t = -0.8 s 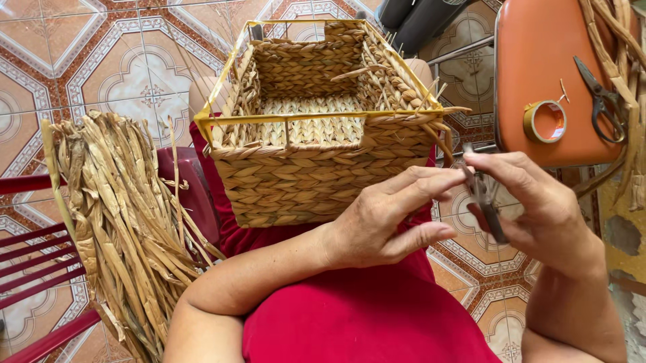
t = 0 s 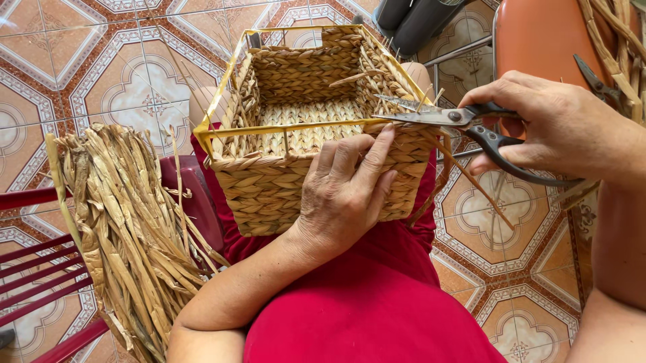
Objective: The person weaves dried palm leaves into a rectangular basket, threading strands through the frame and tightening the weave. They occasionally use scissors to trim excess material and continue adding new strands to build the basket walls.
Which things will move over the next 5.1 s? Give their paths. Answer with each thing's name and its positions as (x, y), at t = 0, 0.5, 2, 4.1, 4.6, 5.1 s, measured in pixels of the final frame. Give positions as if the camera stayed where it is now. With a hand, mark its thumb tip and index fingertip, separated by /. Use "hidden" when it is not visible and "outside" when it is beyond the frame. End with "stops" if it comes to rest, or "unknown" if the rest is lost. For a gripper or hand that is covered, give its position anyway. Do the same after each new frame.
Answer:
black-handled scissors with silver blades: (462, 119) (462, 119) (407, 183) hidden hidden (574, 103)
long dried palm leaf strand: (179, 182) (179, 182) (179, 182) (159, 168) (109, 142) (477, 217)
left hand: (390, 171)/(387, 127) (390, 172)/(386, 127) (393, 128)/(376, 125) (175, 190)/(154, 180) (147, 186)/(158, 177) (361, 237)/(370, 210)
right hand: (473, 171)/(468, 101) (486, 158)/(468, 105) (427, 181)/(415, 155) unknown

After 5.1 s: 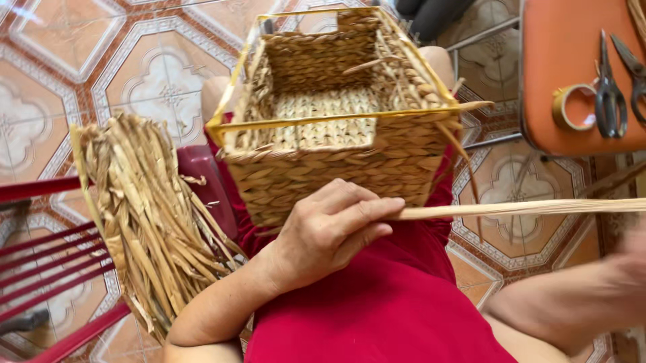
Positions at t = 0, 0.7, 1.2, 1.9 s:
long dried palm leaf strand: (520, 208) (499, 116) (486, 108) (482, 112)
left hand: (387, 227)/(397, 200) (449, 115)/(445, 108) (447, 115)/(439, 109) (442, 115)/(433, 111)
right hand: (628, 266)/(617, 232) (508, 131)/(518, 120) (466, 115)/(469, 107) (456, 105)/(461, 97)

